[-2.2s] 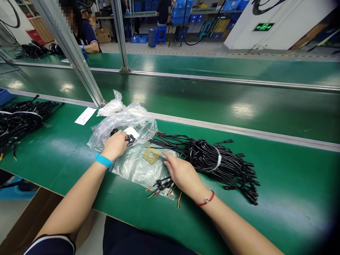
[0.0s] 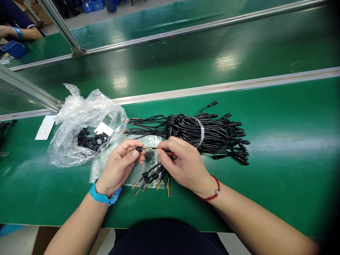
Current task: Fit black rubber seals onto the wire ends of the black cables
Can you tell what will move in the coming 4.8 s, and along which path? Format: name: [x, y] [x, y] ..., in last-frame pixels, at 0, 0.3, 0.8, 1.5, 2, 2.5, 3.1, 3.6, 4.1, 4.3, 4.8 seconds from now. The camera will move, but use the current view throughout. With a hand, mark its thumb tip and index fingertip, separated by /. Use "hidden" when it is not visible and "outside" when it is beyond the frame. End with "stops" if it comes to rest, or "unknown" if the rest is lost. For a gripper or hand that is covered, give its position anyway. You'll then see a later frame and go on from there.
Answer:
black cable with coloured wire ends: [156, 148] [156, 149] [155, 152] [152, 156] [148, 155] [149, 152] [151, 154] [152, 153] stops
small black rubber seal: [139, 149] [138, 150] [137, 150] [138, 155] [133, 148] [140, 151] [144, 155] [149, 154] stops
left hand: [139, 151]/[142, 145] [140, 154]/[140, 146] [139, 154]/[140, 146] [138, 159]/[141, 150] [134, 150]/[134, 143] [140, 151]/[140, 150] [146, 157]/[145, 152] [151, 157]/[152, 154] [149, 157]/[150, 152] [151, 158]/[152, 154] [152, 156]/[155, 153]
right hand: [161, 149]/[158, 154] [160, 150]/[158, 154] [156, 155]/[150, 150] [147, 156]/[144, 162] [156, 159]/[149, 153] [157, 153]/[152, 154] [157, 155]/[152, 158] stops

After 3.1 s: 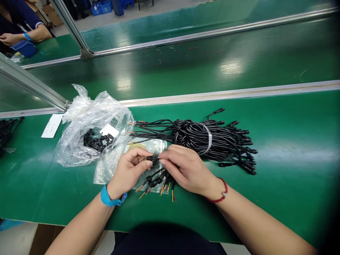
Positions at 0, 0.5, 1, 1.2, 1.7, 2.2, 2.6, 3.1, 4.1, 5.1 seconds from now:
black cable with coloured wire ends: [158, 159] [159, 158] [161, 157] [161, 157] [161, 157] [159, 158] [162, 168] hidden hidden hidden
small black rubber seal: [150, 159] [155, 158] [156, 158] [157, 158] [158, 158] [156, 159] [160, 170] hidden hidden hidden
black cable with coloured wire ends: hidden hidden hidden hidden hidden hidden hidden [151, 136] [145, 151] [157, 152]
small black rubber seal: hidden hidden hidden hidden hidden hidden hidden hidden [107, 136] [139, 148]
left hand: [153, 161]/[151, 156] [157, 161]/[158, 158] [155, 161]/[156, 157] [157, 162]/[158, 158] [157, 161]/[161, 157] [155, 161]/[156, 159] [158, 171]/[161, 171] [118, 145]/[122, 145] [107, 137]/[111, 133] [138, 149]/[139, 145]
right hand: [164, 160]/[159, 163] [162, 158]/[162, 165] [166, 157]/[161, 162] [166, 158]/[162, 163] [164, 157]/[161, 162] [163, 159]/[160, 160] [166, 168]/[162, 171] [157, 136]/[158, 139] [149, 151]/[148, 153] [164, 153]/[159, 153]

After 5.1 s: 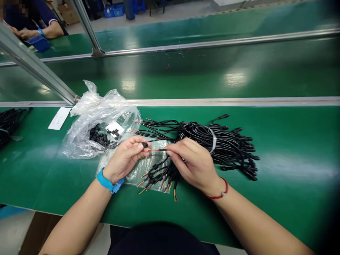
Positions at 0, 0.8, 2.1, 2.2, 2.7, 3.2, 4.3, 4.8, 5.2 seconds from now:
black cable with coloured wire ends: [164, 149] [166, 145] [162, 156] [160, 154] [163, 157] [166, 157] [164, 157] [163, 153] [162, 156]
small black rubber seal: [145, 145] [148, 149] [159, 157] [158, 155] [158, 157] [160, 157] [161, 157] [159, 153] [160, 158]
left hand: [145, 145]/[146, 142] [149, 150]/[149, 145] [160, 160]/[160, 159] [159, 158]/[160, 155] [158, 160]/[157, 156] [162, 160]/[162, 154] [159, 160]/[159, 159] [158, 156]/[159, 153] [160, 159]/[162, 160]
right hand: [170, 152]/[165, 151] [172, 148]/[167, 148] [165, 156]/[164, 161] [165, 154]/[162, 159] [168, 157]/[165, 161] [171, 157]/[168, 162] [169, 157]/[165, 160] [166, 155]/[163, 156] [168, 156]/[163, 161]

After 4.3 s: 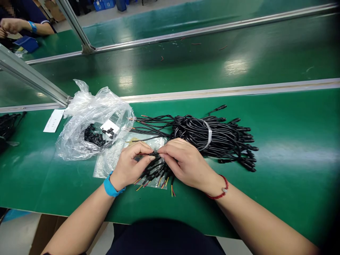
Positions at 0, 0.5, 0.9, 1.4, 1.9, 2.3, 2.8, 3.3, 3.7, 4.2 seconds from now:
black cable with coloured wire ends: [158, 154] [157, 150] [157, 153] [162, 168] hidden hidden hidden hidden hidden hidden
black cable with coloured wire ends: hidden hidden [156, 138] [147, 140] [142, 148] [145, 147] [144, 145] [158, 151] [156, 154] [155, 156]
small black rubber seal: hidden hidden hidden hidden [109, 133] [110, 132] [120, 135] [138, 149] [139, 148] [146, 153]
left hand: [154, 157]/[153, 156] [153, 153]/[153, 150] [155, 156]/[156, 156] [161, 176]/[163, 169] [110, 136]/[110, 135] [111, 137]/[110, 137] [121, 137]/[123, 128] [139, 152]/[141, 146] [140, 151]/[144, 144] [147, 157]/[147, 148]
right hand: [163, 154]/[159, 157] [160, 152]/[157, 152] [162, 152]/[158, 157] [157, 145]/[155, 147] [147, 149]/[141, 146] [155, 151]/[149, 152] [149, 146]/[150, 149] [165, 152]/[162, 156] [164, 155]/[160, 159] [161, 157]/[157, 160]

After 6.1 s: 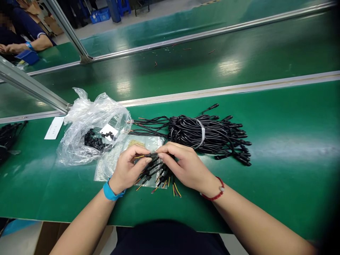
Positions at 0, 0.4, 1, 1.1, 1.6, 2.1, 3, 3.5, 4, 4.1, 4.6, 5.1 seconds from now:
black cable with coloured wire ends: [157, 154] [157, 156] [156, 157] [155, 154] [155, 156] [159, 165] hidden hidden hidden hidden hidden hidden
small black rubber seal: [152, 156] [154, 156] [154, 158] [153, 156] [152, 156] [156, 170] hidden hidden hidden hidden hidden hidden
black cable with coloured wire ends: hidden hidden hidden hidden hidden hidden [139, 161] [144, 151] [142, 149] [140, 149] [156, 147] [154, 152]
small black rubber seal: hidden hidden hidden hidden hidden hidden hidden [115, 135] [120, 137] [121, 137] [138, 148] [139, 150]
left hand: [149, 159]/[149, 155] [152, 160]/[152, 159] [155, 159]/[155, 160] [154, 158]/[154, 157] [153, 159]/[152, 158] [154, 177]/[155, 174] [114, 141]/[118, 139] [116, 137]/[118, 133] [122, 139]/[124, 137] [122, 139]/[125, 136] [141, 151]/[142, 146] [142, 153]/[144, 148]
right hand: [161, 154]/[157, 157] [161, 155]/[157, 160] [160, 156]/[158, 162] [159, 155]/[157, 159] [160, 156]/[156, 160] [162, 160]/[157, 163] [143, 161]/[134, 158] [151, 152]/[148, 155] [149, 153]/[146, 154] [147, 151]/[142, 150] [161, 149]/[158, 152] [160, 153]/[157, 157]

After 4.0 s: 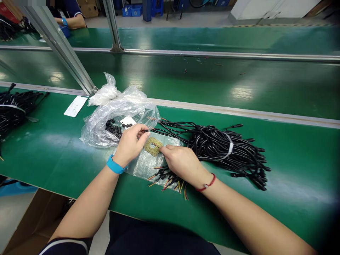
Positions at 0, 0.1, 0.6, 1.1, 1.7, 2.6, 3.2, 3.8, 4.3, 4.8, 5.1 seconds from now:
black cable with coloured wire ends: [160, 148] [160, 148] [184, 149] [180, 153] [179, 154] [178, 158] [181, 158] [179, 158] [179, 156] [178, 158] [177, 158]
small black rubber seal: [146, 131] [147, 131] [163, 146] [165, 148] [171, 152] [177, 158] [176, 158] [177, 159] [176, 157] stops
left hand: [147, 133]/[149, 132] [148, 133]/[150, 131] [166, 149]/[168, 145] [166, 152]/[170, 147] [173, 152]/[174, 147] [176, 160]/[179, 160] [176, 160]/[176, 157] [178, 160]/[181, 160] [176, 160]/[176, 157] [177, 160]/[178, 159] [173, 162]/[174, 155]
right hand: [168, 153]/[162, 154] [167, 151]/[161, 149] [190, 152]/[185, 155] [187, 156]/[181, 159] [186, 158]/[178, 156] [181, 158]/[178, 166] [186, 159]/[182, 165] [182, 159]/[180, 166] [184, 158]/[177, 161] [182, 158]/[177, 163] [181, 161]/[176, 162]

